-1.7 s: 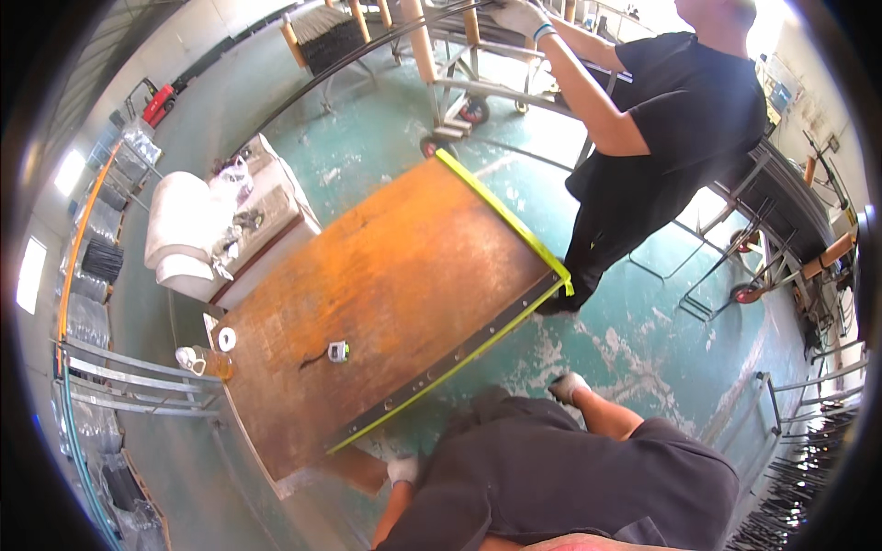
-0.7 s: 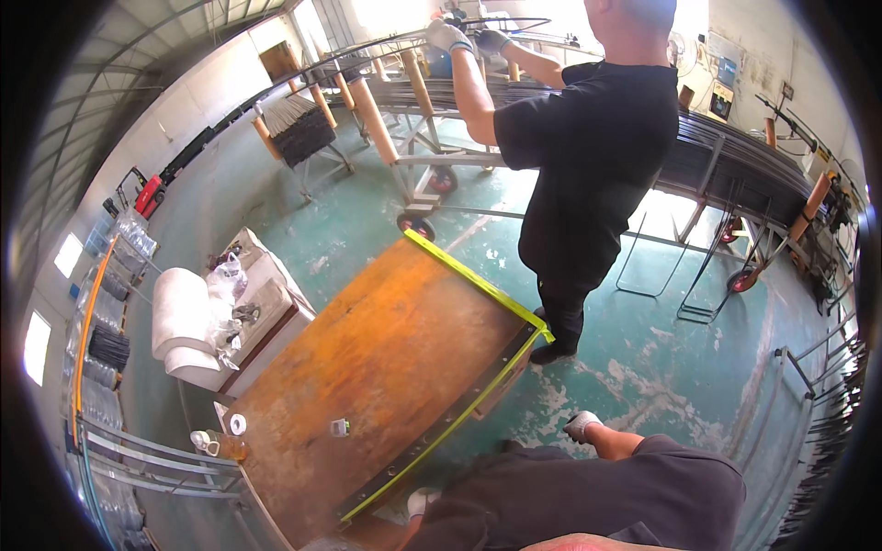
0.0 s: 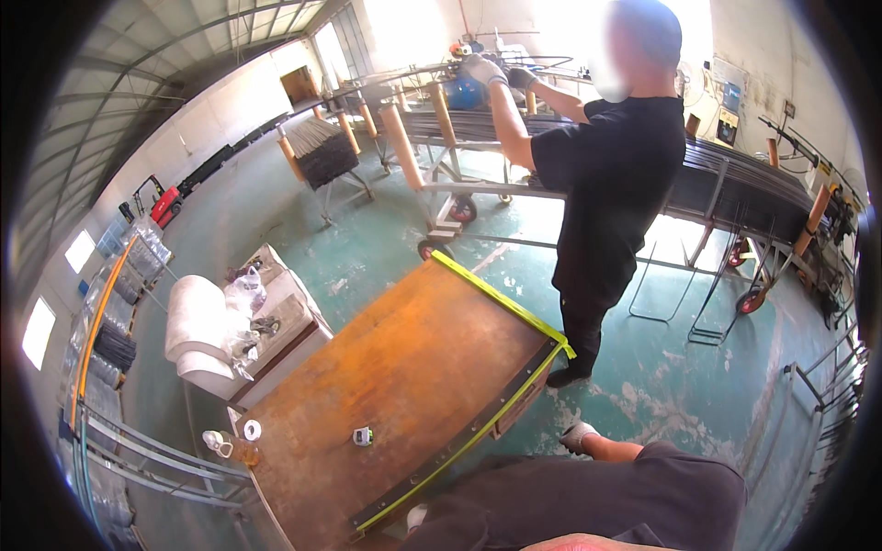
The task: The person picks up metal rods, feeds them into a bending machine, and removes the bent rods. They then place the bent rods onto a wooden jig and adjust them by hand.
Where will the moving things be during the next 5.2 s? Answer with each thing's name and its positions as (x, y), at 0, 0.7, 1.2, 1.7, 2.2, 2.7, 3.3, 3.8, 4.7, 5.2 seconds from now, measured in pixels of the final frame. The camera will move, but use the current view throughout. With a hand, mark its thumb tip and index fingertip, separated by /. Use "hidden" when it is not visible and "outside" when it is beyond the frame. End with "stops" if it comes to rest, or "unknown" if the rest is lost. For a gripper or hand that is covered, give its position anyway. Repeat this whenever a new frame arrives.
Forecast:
U-shaped bent metal rod: hidden (502, 307) (502, 307) (502, 307) (502, 307) (502, 307) (502, 307) (502, 307) (493, 317) (488, 320)
left hand: (437, 502)/(435, 504) (431, 508)/(431, 506) (440, 525)/(438, 524) (446, 524)/(444, 530) (450, 525)/(447, 529) (451, 523)/(446, 526) (457, 525)/(452, 528) (453, 521)/(454, 522) (394, 498)/(382, 492) (393, 502)/(385, 504)
right hand: (560, 439)/(567, 447) (559, 448)/(566, 448) (563, 455)/(565, 453) (563, 457)/(565, 456) (563, 458)/(566, 458) (564, 459)/(569, 458) (569, 460)/(573, 459) (576, 458)/(579, 459) (570, 460)/(573, 458) (567, 461)/(570, 460)

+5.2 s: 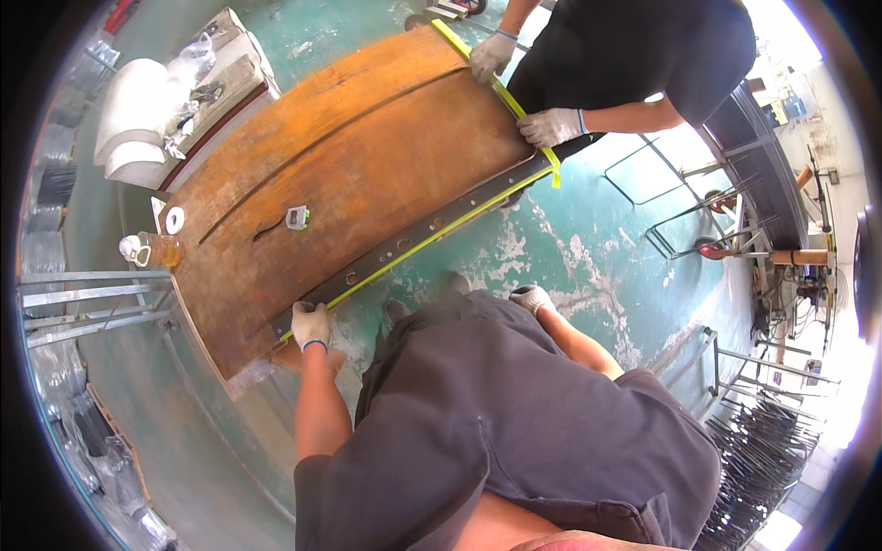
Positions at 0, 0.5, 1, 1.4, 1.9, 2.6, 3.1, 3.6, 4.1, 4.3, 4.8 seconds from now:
U-shaped bent metal rod: (504, 105) (503, 99) (518, 42) (518, 42) (518, 42) (506, 107) (497, 110) (505, 100) stops
left hand: (319, 306)/(311, 307) (319, 306)/(312, 308) (320, 305)/(312, 307) (319, 305)/(311, 306) (319, 305)/(310, 306) (320, 305)/(311, 307) (322, 306)/(312, 308) (341, 301)/(324, 293) (331, 316)/(316, 309) stops

